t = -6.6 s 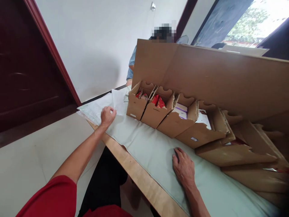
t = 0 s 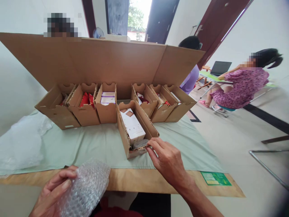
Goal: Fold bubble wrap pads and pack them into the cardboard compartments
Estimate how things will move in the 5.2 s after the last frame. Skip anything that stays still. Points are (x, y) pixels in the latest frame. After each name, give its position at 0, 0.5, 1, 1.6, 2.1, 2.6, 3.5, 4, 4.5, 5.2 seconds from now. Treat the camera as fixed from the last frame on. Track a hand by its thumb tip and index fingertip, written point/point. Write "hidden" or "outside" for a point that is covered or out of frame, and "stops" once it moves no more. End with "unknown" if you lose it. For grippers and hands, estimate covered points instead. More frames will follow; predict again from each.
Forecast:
small bubble wrap sheet: (86, 188) (85, 196) (92, 188) (105, 185) (100, 188) (88, 193) (105, 135) (116, 116) (112, 130) (97, 181)
cardboard bin with white carton: (135, 131) (131, 137) (130, 127) (128, 121) (124, 102) (128, 100) stops
cardboard bin with purple-white packs: (107, 104) (107, 104) (107, 104) (107, 104) (107, 104) (106, 104) (144, 138) (144, 138) (144, 137) (141, 126)
left hand: (70, 177)/(69, 176) (71, 178)/(69, 180) (79, 174)/(80, 175) (95, 178)/(97, 180) (85, 183)/(89, 185) (66, 190)/(72, 189) (104, 118)/(102, 118) (120, 99)/(119, 99) (117, 131)/(113, 131) (84, 172)/(87, 155)
right hand: (149, 144)/(147, 148) (146, 166)/(136, 161) (140, 140)/(141, 146) (143, 127)/(141, 133) (131, 106)/(130, 104) (110, 109)/(109, 109) (167, 139)/(166, 139) unknown

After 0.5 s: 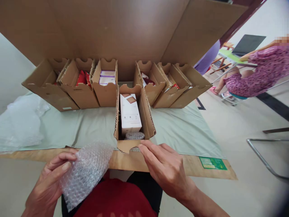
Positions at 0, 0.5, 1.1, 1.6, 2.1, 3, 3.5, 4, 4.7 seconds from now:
small bubble wrap sheet: (86, 174) (93, 167) (106, 164) (102, 166) (89, 171) (106, 119) (118, 99) (113, 113) (97, 163)
cardboard bin with white carton: (133, 122) (132, 110) (130, 104) (127, 82) (131, 78) stops
cardboard bin with purple-white packs: (106, 84) (106, 84) (106, 84) (106, 84) (105, 84) (146, 123) (147, 123) (147, 122) (145, 110)
left hand: (70, 159)/(69, 160) (78, 155)/(79, 155) (95, 159)/(98, 161) (84, 163)/(89, 164) (65, 170)/(73, 167) (103, 101)/(101, 101) (122, 79)/(121, 80) (118, 114)/(114, 115) (80, 156)/(84, 139)
right hand: (148, 152)/(137, 147) (143, 126)/(143, 132) (147, 111)/(145, 118) (134, 88)/(134, 85) (110, 90)/(110, 91) (172, 125)/(171, 125) unknown

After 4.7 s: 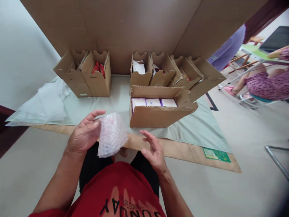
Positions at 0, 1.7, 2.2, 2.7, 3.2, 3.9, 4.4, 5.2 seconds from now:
small bubble wrap sheet: (112, 134) (142, 140) (142, 140) (142, 140) (140, 140) (143, 129) (143, 131) (138, 131)
right hand: (144, 147)/(144, 132) (169, 116)/(172, 108) (189, 91)/(192, 80) (186, 99)/(183, 93) (158, 146)/(154, 145) (170, 121)/(166, 119) (148, 138)/(146, 132) (156, 157)/(155, 146)

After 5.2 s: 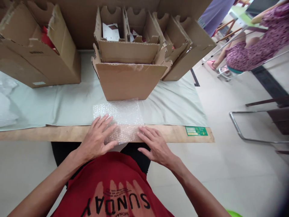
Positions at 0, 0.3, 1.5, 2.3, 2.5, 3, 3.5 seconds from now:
small bubble wrap sheet: (120, 121) (120, 127) (125, 123) (125, 123) (134, 131) (132, 79) (132, 57)
left hand: (114, 139)/(116, 125) (109, 150)/(114, 134) (104, 121)/(101, 112) (118, 132)/(121, 125) (110, 129)/(121, 127) (83, 73)/(83, 60) (102, 52)/(107, 55)
right hand: (141, 144)/(139, 133) (139, 142)/(135, 143) (146, 130)/(150, 118) (143, 131)/(136, 132) (149, 132)/(147, 121) (177, 77)/(190, 50) (163, 56)/(157, 61)

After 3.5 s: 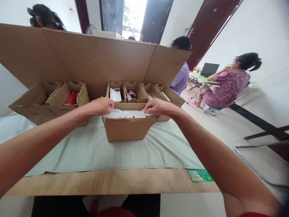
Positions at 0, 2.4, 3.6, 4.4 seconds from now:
small bubble wrap sheet: (128, 113) (97, 93) stops
cardboard bin with purple-white packs: (129, 123) (82, 128) (98, 102) (96, 103)
left hand: (108, 110)/(111, 111) (89, 158)/(64, 145) (112, 122)/(102, 109) (10, 167)/outside
right hand: (149, 112)/(145, 114) (101, 111)/(102, 100) (109, 133)/(107, 132) (108, 132)/(107, 132)

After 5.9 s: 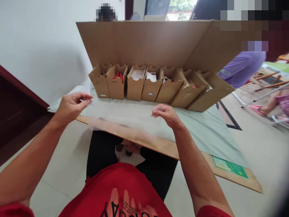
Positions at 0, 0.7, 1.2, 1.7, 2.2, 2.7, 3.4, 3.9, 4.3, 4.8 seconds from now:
large bubble wrap sheet: (123, 121) (145, 121) (144, 122) (140, 121) (140, 121) (141, 121) (144, 118) (143, 120) (146, 120) (144, 120)
left hand: (91, 101)/(92, 99) (140, 121)/(143, 116) unknown
right hand: (153, 112)/(154, 113) (155, 117)/(155, 109) (165, 126)/(165, 120) (145, 122)/(146, 117) (145, 123)/(147, 118) (168, 143)/(165, 135) (171, 129)/(173, 130) (170, 128)/(172, 129) (170, 128)/(173, 127) (154, 125)/(153, 119)

